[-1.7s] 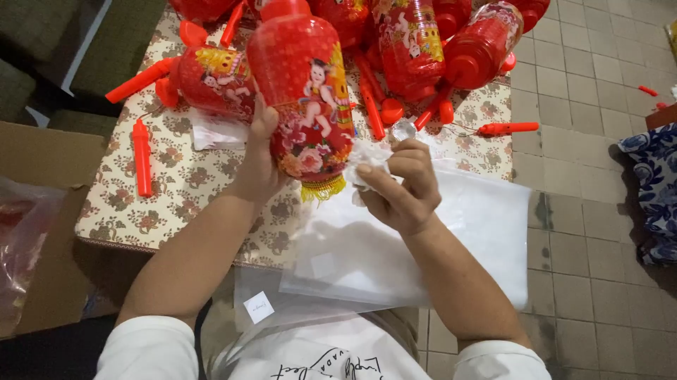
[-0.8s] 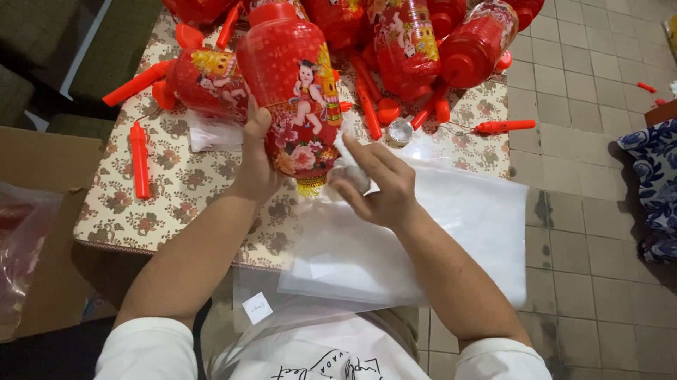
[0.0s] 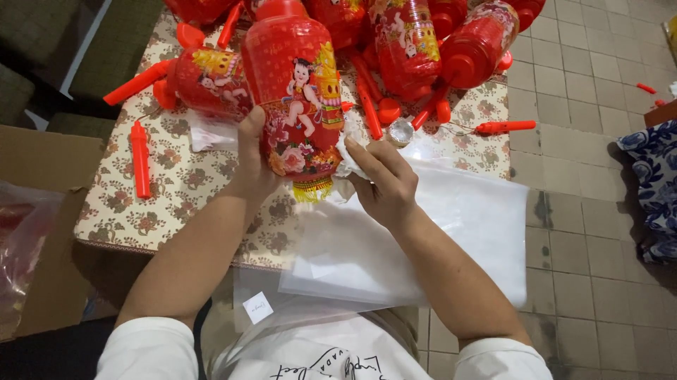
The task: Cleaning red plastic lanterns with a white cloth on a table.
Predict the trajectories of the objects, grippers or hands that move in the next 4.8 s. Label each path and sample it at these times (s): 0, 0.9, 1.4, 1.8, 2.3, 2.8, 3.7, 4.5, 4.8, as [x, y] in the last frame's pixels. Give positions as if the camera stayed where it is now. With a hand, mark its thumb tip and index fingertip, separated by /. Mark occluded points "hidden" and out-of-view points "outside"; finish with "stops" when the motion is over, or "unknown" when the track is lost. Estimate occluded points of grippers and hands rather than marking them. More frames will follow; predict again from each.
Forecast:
red plastic lantern with yellow tassel: [295, 93] [310, 103] [302, 100] [315, 110] [333, 131] [317, 134] [342, 125] [325, 111] [324, 115]
crumpled white cloth: [350, 156] [343, 161] [346, 158] [358, 159] [380, 144] [402, 116] [405, 141] [402, 146] [393, 132]
left hand: [267, 118]/[292, 85] [287, 118]/[291, 92] [284, 112]/[292, 98] [277, 123]/[291, 129] [287, 141]/[293, 118] [302, 167]/[307, 105] [346, 158]/[317, 89] [340, 134]/[308, 82] [339, 128]/[315, 87]
right hand: [346, 166]/[348, 144] [340, 174]/[336, 156] [338, 175]/[342, 148] [352, 171]/[354, 141] [378, 150]/[381, 127] [419, 117]/[410, 99] [411, 157]/[413, 134] [410, 163]/[412, 139] [397, 146]/[393, 130]

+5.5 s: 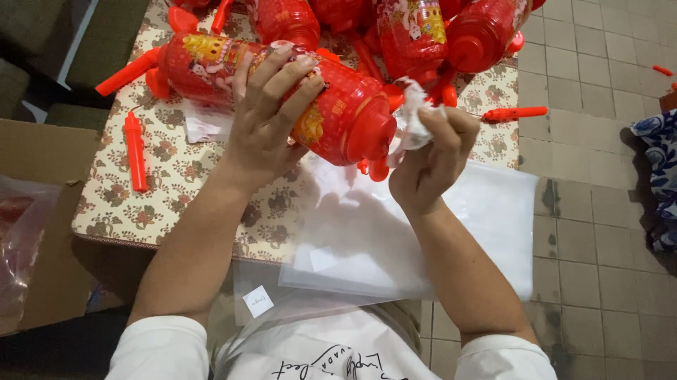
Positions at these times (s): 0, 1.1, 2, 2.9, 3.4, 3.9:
red plastic lantern with yellow tassel: [323, 108] [323, 107] [327, 131] [314, 141] stops
crumpled white cloth: [414, 119] [423, 117] [390, 128] [363, 141] [364, 143] [367, 146]
left hand: [331, 122]/[317, 83] [332, 130]/[315, 79] [353, 176]/[327, 87] [344, 183]/[337, 116] [346, 189]/[339, 124] [346, 187]/[337, 123]
right hand: [427, 130]/[423, 116] [428, 129]/[448, 110] [369, 155]/[385, 118] [375, 145]/[361, 142] [380, 149]/[363, 144] [388, 152]/[364, 151]

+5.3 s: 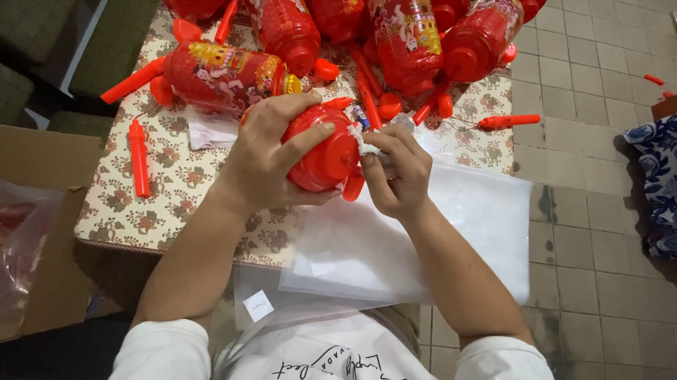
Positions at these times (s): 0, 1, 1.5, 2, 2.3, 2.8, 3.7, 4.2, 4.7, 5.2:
red plastic lantern with yellow tassel: [313, 147] [305, 151] [303, 167] [300, 173] [300, 176] [299, 164] [287, 170] [283, 165] [287, 167] [288, 166]
crumpled white cloth: [368, 145] [358, 149] [363, 135] [357, 138] [353, 135] [350, 141] [348, 148] [342, 147] [348, 139] [363, 139]
left hand: [344, 185]/[330, 128] [339, 182]/[313, 106] [325, 203]/[323, 117] [325, 192]/[322, 111] [312, 187]/[322, 112] [330, 201]/[330, 117] [324, 193]/[341, 117] [323, 182]/[333, 111] [325, 190]/[344, 120] [313, 206]/[357, 136]
right hand: [371, 152]/[365, 138] [362, 150]/[354, 150] [361, 138]/[354, 130] [362, 146]/[353, 136] [360, 142]/[351, 132] [354, 148]/[351, 136] [345, 146]/[337, 132] [342, 153]/[334, 140] [345, 147]/[341, 138] [355, 142]/[355, 144]

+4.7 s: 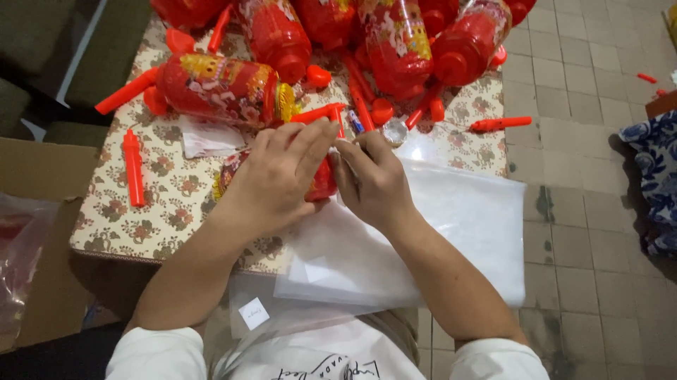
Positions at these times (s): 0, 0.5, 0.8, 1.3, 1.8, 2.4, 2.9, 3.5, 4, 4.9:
red plastic lantern with yellow tassel: [280, 174] [282, 173] [277, 172] [290, 156] [288, 154] [294, 144] [295, 151] [293, 159] [308, 142] [312, 140]
crumpled white cloth: [341, 146] [356, 145] [337, 153] [357, 147] [337, 154] [366, 139] [348, 151] [355, 136] [367, 133] [351, 149]
left hand: [319, 196]/[336, 127] [308, 212]/[349, 143] [317, 196]/[336, 128] [321, 198]/[309, 106] [317, 190]/[301, 99] [329, 173]/[292, 92] [326, 188]/[301, 99] [318, 189]/[298, 106] [322, 164]/[290, 76] [313, 149]/[283, 76]
right hand: [337, 154]/[333, 145] [348, 149]/[347, 151] [343, 157]/[330, 144] [351, 150]/[337, 155] [330, 169]/[326, 140] [376, 140]/[375, 131] [367, 147]/[339, 141] [366, 141]/[356, 130] [372, 138]/[373, 113] [355, 146]/[347, 132]

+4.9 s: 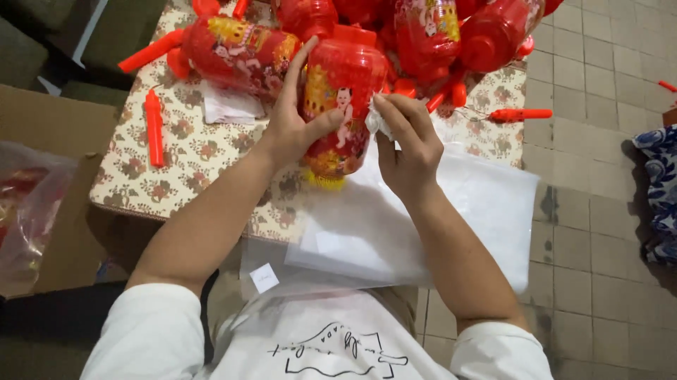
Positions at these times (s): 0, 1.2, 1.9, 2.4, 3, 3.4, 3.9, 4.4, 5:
red plastic lantern with yellow tassel: [341, 106] [338, 106] [337, 110] [341, 116] [352, 119] [340, 113] [328, 92] [336, 107] [337, 116]
crumpled white cloth: [379, 118] [348, 148] [378, 116] [383, 110] [403, 100] [386, 110] [343, 155] [344, 156] [356, 145]
left hand: [343, 113]/[317, 39] [327, 112]/[320, 42] [324, 109]/[324, 49] [333, 120]/[331, 52] [346, 140]/[341, 59] [322, 107]/[339, 61] [317, 100]/[316, 48] [324, 113]/[325, 45] [323, 118]/[332, 62]
right hand: [382, 116]/[377, 100] [350, 152]/[348, 149] [383, 119]/[384, 105] [390, 116]/[387, 101] [411, 106]/[404, 94] [383, 123]/[377, 118] [355, 166]/[337, 166] [358, 164]/[339, 163] [360, 149]/[348, 156]

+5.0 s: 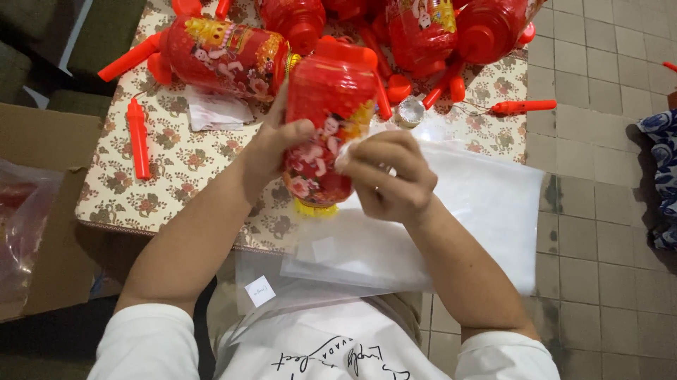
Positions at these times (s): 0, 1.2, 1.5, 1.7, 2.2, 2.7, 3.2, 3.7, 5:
red plastic lantern with yellow tassel: [327, 125] [336, 141] [327, 138] [329, 144] [328, 143] [331, 142] [333, 141] [335, 135] [325, 116]
crumpled white cloth: [347, 156] [382, 125] [357, 145] [379, 125] [380, 122] [381, 124] [376, 129] [376, 127] [362, 135]
left hand: [311, 129]/[319, 67] [320, 145]/[333, 70] [313, 136]/[326, 67] [318, 142]/[325, 66] [312, 143]/[320, 80] [311, 151]/[319, 88] [324, 152]/[331, 84] [321, 157]/[315, 77] [312, 124]/[305, 49]
right hand: [352, 161]/[339, 169] [385, 132]/[376, 132] [359, 160]/[352, 156] [380, 132]/[371, 134] [383, 125]/[377, 127] [388, 127]/[377, 132] [381, 134]/[372, 140] [383, 131]/[370, 138] [365, 139]/[362, 145]

